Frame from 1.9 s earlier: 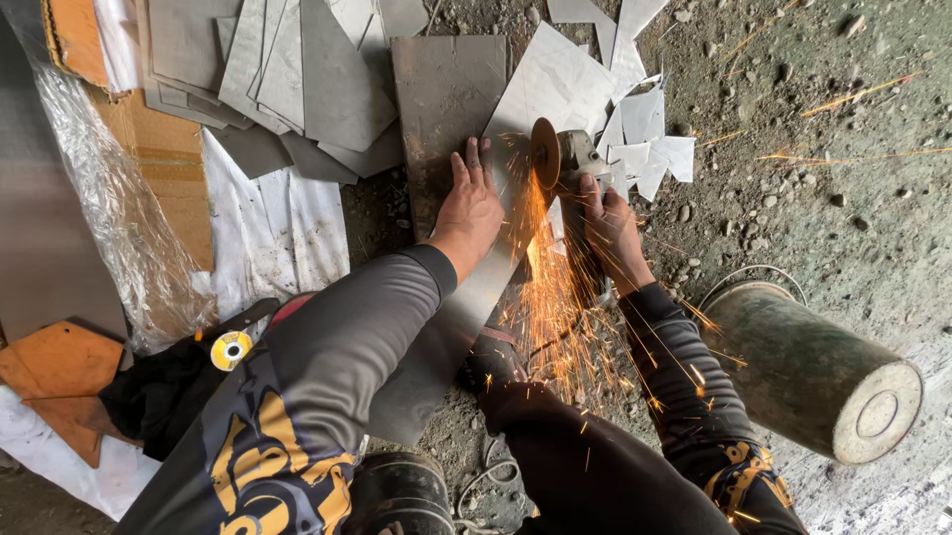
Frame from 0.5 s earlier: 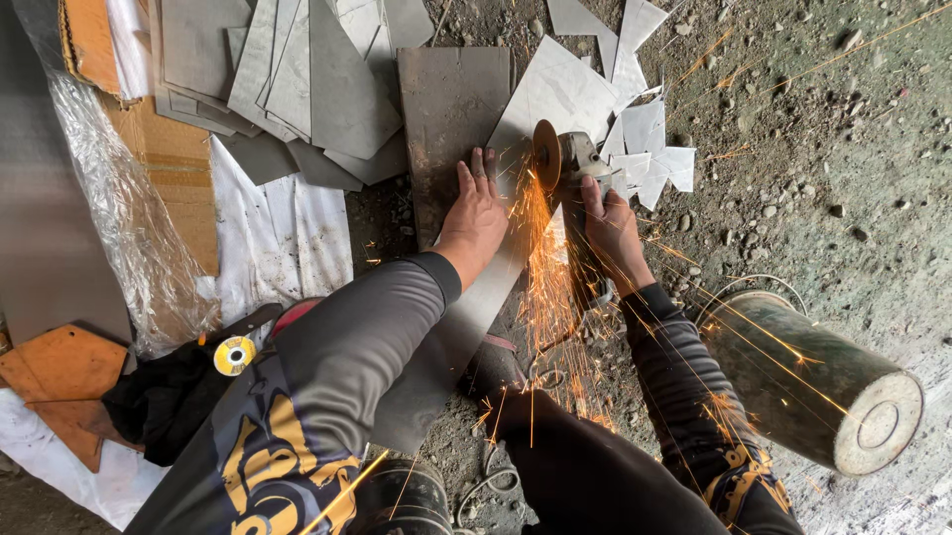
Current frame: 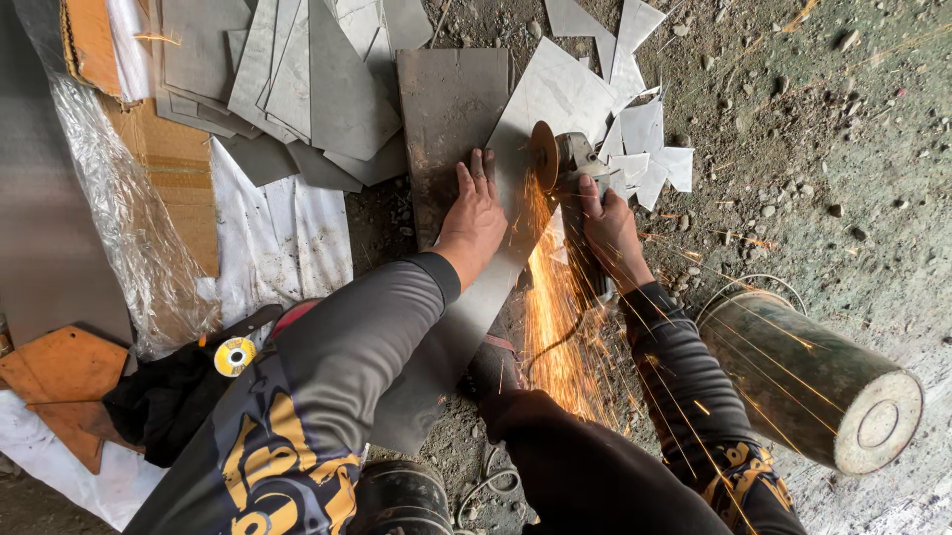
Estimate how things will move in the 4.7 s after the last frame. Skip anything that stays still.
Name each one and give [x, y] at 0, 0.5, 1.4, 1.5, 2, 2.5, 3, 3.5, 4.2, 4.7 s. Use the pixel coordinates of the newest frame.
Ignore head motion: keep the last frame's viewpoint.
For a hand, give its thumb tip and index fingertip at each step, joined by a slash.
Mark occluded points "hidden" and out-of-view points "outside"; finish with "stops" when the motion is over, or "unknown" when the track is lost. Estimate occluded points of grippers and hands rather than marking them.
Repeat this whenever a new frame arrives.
angle grinder: [576, 196] [575, 187] [577, 176] [576, 175] [577, 176] [577, 173] [577, 170] [578, 164] stops
right hand: [585, 179]/[590, 203] [587, 170]/[589, 194] [586, 159]/[587, 182] [589, 158]/[586, 181] [588, 158]/[589, 185] [589, 155]/[592, 184] [589, 151]/[589, 170] [590, 142]/[590, 169] stops

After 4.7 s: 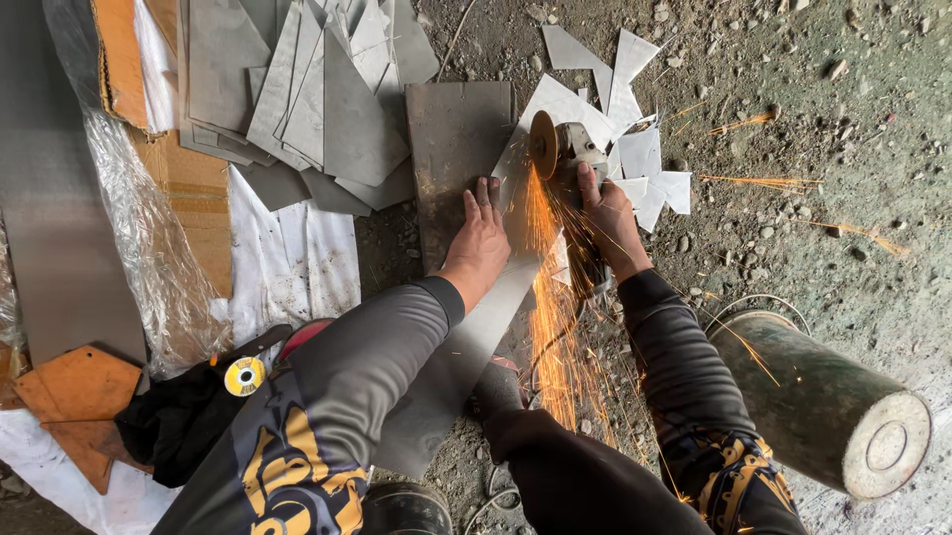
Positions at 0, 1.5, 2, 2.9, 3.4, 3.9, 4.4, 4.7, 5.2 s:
angle grinder: [574, 186] [575, 175] [574, 175] [571, 169] [572, 169] [572, 168] [572, 166] [571, 165] [579, 193]
right hand: [584, 166]/[590, 195] [584, 151]/[586, 181] [583, 154]/[589, 184] [582, 149]/[589, 181] [581, 146]/[590, 181] [583, 145]/[587, 181] [582, 142]/[588, 174] [579, 143]/[586, 178] [608, 170]/[576, 194]

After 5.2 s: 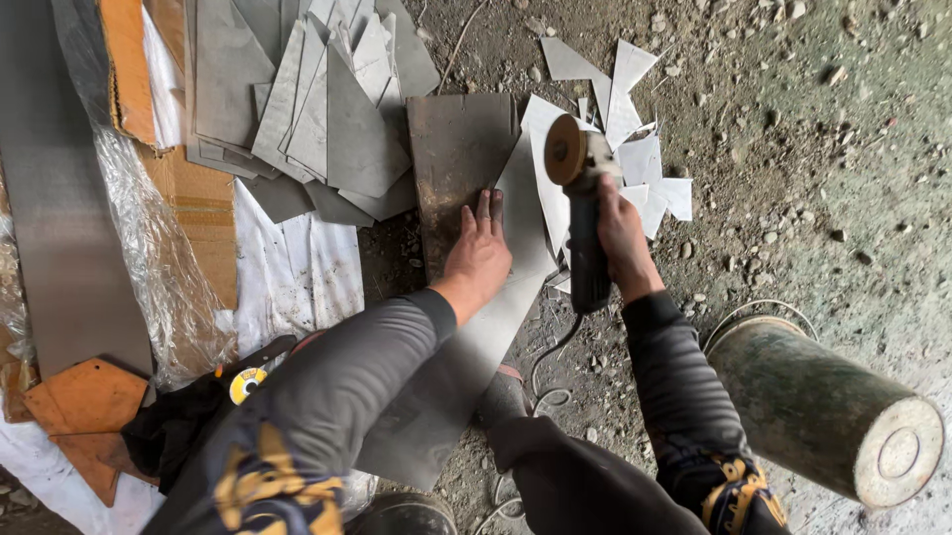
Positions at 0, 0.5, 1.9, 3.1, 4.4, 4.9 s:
angle grinder: [585, 201] [637, 362] [637, 397] [612, 385] [598, 382] [596, 387]
long steel sheet strip: [476, 308] [471, 322] [433, 272] hidden [438, 212] [435, 209]
left hand: [493, 253]/[489, 219] [426, 349]/[397, 348] [450, 228]/[440, 234] unknown
right hand: [612, 177]/[582, 201] [693, 368]/[624, 350] [695, 413]/[622, 391] [653, 385]/[601, 384] [633, 377]/[593, 383] [621, 379]/[598, 385]

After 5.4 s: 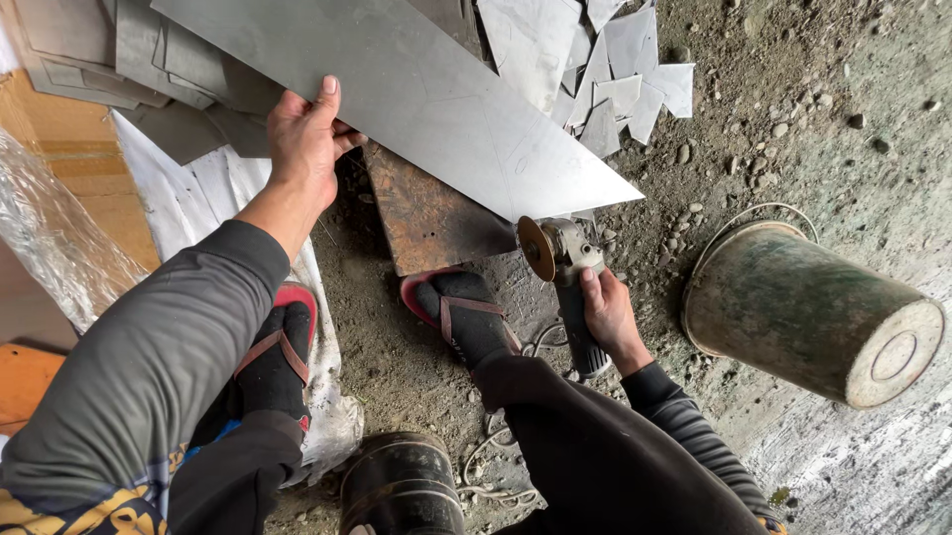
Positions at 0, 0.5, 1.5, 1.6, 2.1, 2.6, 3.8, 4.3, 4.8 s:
angle grinder: [570, 281] [570, 274] [573, 270] [572, 270] [573, 267] [572, 264] [571, 258] [571, 253] [572, 249]
long steel sheet strip: [387, 86] [388, 94] [395, 95] stops
right hand: [588, 270]/[577, 272] [586, 267]/[576, 270] [591, 262]/[579, 266] [591, 261]/[580, 265] [592, 260]/[583, 264] [590, 256]/[583, 270] [589, 249]/[585, 263] [589, 244]/[584, 259] [590, 240]/[587, 258]

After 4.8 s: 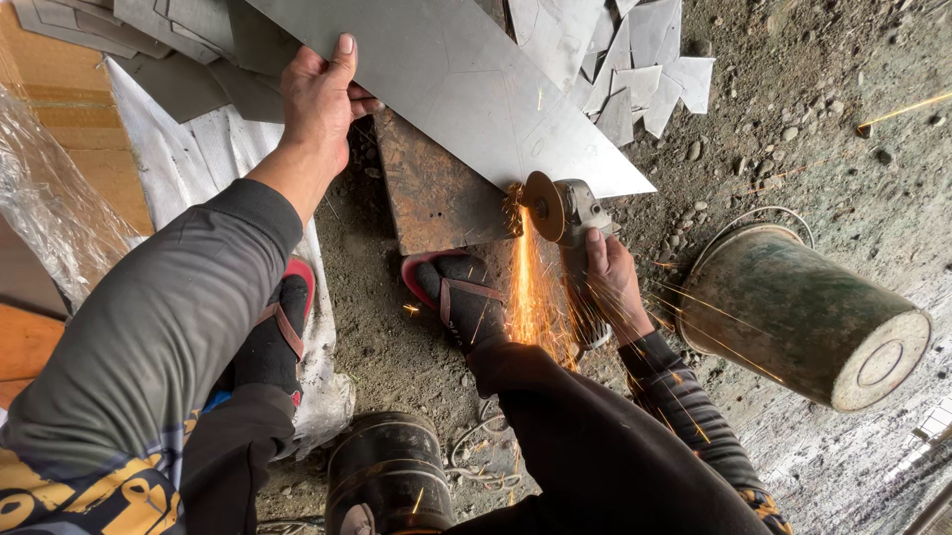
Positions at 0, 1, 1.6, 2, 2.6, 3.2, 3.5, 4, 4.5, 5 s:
angle grinder: [574, 239] [575, 237] [575, 228] [574, 225] [574, 224] [574, 220] [572, 221] [573, 218] [573, 213] [576, 209]
right hand: [595, 231]/[587, 249] [593, 228]/[586, 242] [596, 219]/[588, 238] [595, 217]/[588, 240] [593, 213]/[585, 235] [594, 212]/[582, 230] [592, 211]/[580, 227] [590, 210]/[581, 225] [591, 202]/[587, 225] [593, 198]/[581, 208]

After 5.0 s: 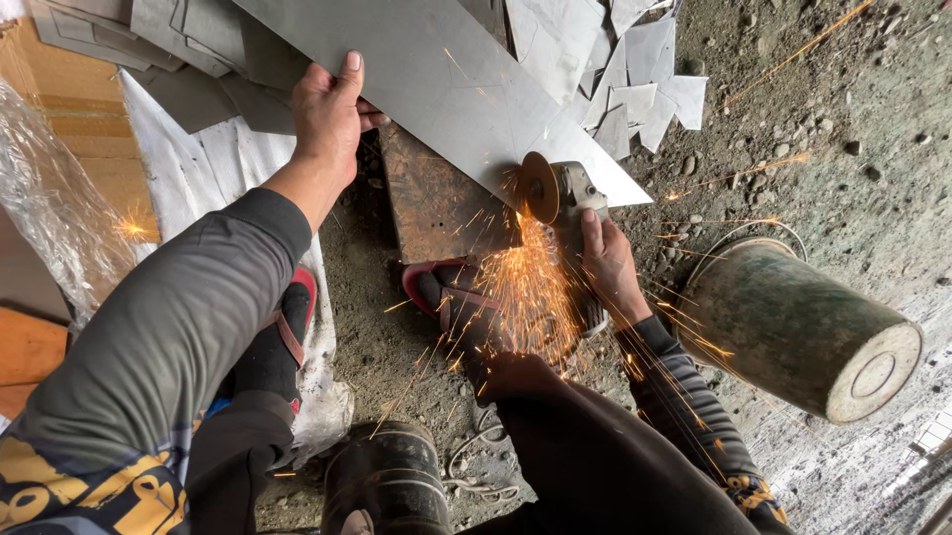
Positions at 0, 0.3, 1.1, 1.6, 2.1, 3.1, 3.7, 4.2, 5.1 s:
angle grinder: [573, 221] [571, 218] [568, 218] [576, 229] [621, 246] [578, 216] stops
long steel sheet strip: [412, 79] [412, 78] [410, 78] [409, 68] [298, 121] [199, 163] [200, 163] [201, 163] [211, 152]
left hand: [355, 52]/[362, 76] [355, 51]/[361, 78] [352, 52]/[359, 75] [353, 49]/[355, 70] [203, 137]/[213, 143] [99, 193]/[118, 203] [105, 193]/[122, 203] [105, 195]/[128, 204] [100, 202]/[117, 222]
right hand: [591, 211]/[578, 221] [590, 209]/[578, 227] [587, 207]/[578, 222] [603, 219]/[579, 229] [659, 240]/[620, 242] [604, 205]/[584, 220] [603, 196]/[582, 204] [601, 196]/[582, 211] [600, 193]/[580, 214]

